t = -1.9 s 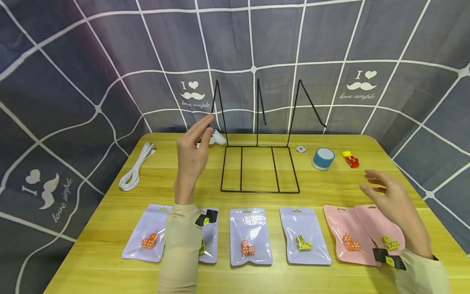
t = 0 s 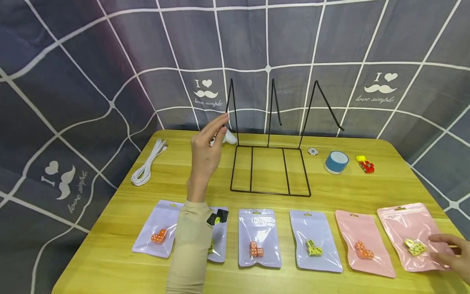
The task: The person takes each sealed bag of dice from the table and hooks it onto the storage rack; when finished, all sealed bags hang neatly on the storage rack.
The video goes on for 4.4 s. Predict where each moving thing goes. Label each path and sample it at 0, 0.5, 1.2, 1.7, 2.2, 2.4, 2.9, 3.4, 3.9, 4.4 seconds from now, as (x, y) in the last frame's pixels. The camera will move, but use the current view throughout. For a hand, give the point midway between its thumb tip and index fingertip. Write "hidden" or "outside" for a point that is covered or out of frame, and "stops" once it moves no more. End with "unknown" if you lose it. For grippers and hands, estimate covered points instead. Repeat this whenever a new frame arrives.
pink bag with yellow dice: (413, 237) (402, 204) (366, 166) (346, 152) (342, 150) (337, 148) (325, 135) (322, 123) (316, 112) (312, 111)
right hand: (423, 246) (413, 211) (375, 180) (351, 169) (347, 168) (343, 165) (331, 150) (326, 135) (319, 122) (317, 121)

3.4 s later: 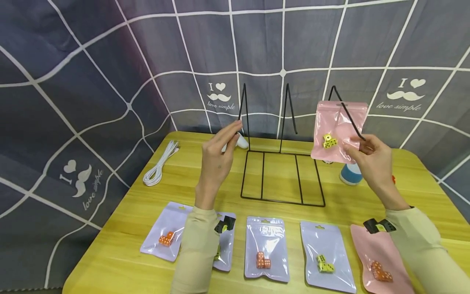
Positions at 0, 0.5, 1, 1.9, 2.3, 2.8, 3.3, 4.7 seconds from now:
pink bag with yellow dice: (339, 132) (332, 120) (329, 118) (327, 115) stops
pink bag with orange dice: (380, 261) (380, 261) (380, 261) (380, 261) (380, 261) (380, 261) (380, 261) (381, 238)
right hand: (343, 143) (335, 129) (333, 128) (369, 164) (384, 196) (390, 237) (390, 257) (387, 247)

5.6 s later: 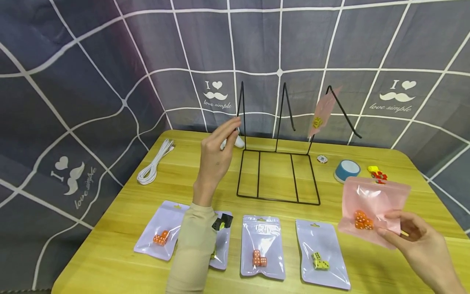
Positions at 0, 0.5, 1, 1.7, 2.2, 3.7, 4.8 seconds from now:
pink bag with orange dice: (372, 212) (365, 198) (362, 184) (358, 170) (354, 168) (350, 163) (342, 149)
right hand: (375, 222) (368, 211) (364, 196) (358, 184) (354, 180) (352, 176) (343, 161)

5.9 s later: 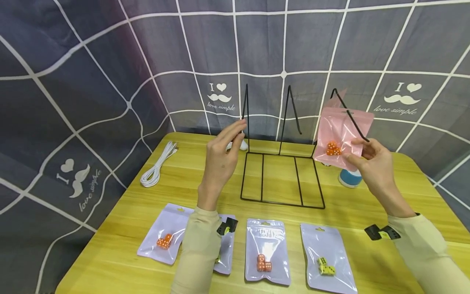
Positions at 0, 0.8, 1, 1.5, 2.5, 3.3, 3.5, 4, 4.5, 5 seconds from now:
pink bag with orange dice: (342, 138) (338, 128) (337, 127) (332, 122) (335, 120) stops
right hand: (341, 150) (338, 139) (337, 136) (332, 132) (337, 139) (348, 169) (347, 179) (346, 202) (343, 223) (344, 244)

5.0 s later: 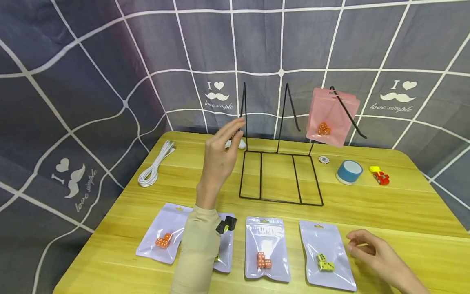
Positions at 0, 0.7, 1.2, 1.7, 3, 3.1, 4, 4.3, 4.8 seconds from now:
lavender bag with yellow dice: (326, 255) (326, 255) (326, 253) (328, 251) (319, 214) (318, 210) (310, 188) (308, 180) (303, 167)
right hand: (342, 241) (337, 252) (338, 252) (340, 247) (334, 219) (334, 215) (328, 198) (326, 191) (320, 178)

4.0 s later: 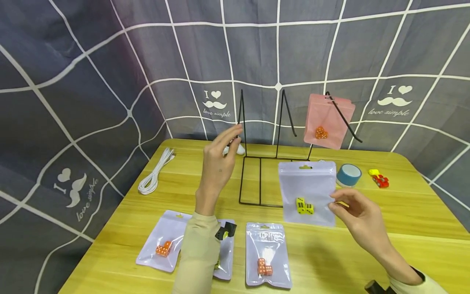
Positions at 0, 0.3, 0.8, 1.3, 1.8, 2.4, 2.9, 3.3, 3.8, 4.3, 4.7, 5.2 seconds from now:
lavender bag with yellow dice: (308, 193) (305, 185) (300, 172) (297, 165) (294, 160) (293, 154) (293, 149) (288, 145) (288, 139) (286, 132) (285, 128) (281, 123)
right hand: (326, 202) (323, 195) (317, 183) (315, 174) (310, 169) (307, 162) (306, 158) (302, 153) (302, 145) (298, 138) (297, 134) (290, 129)

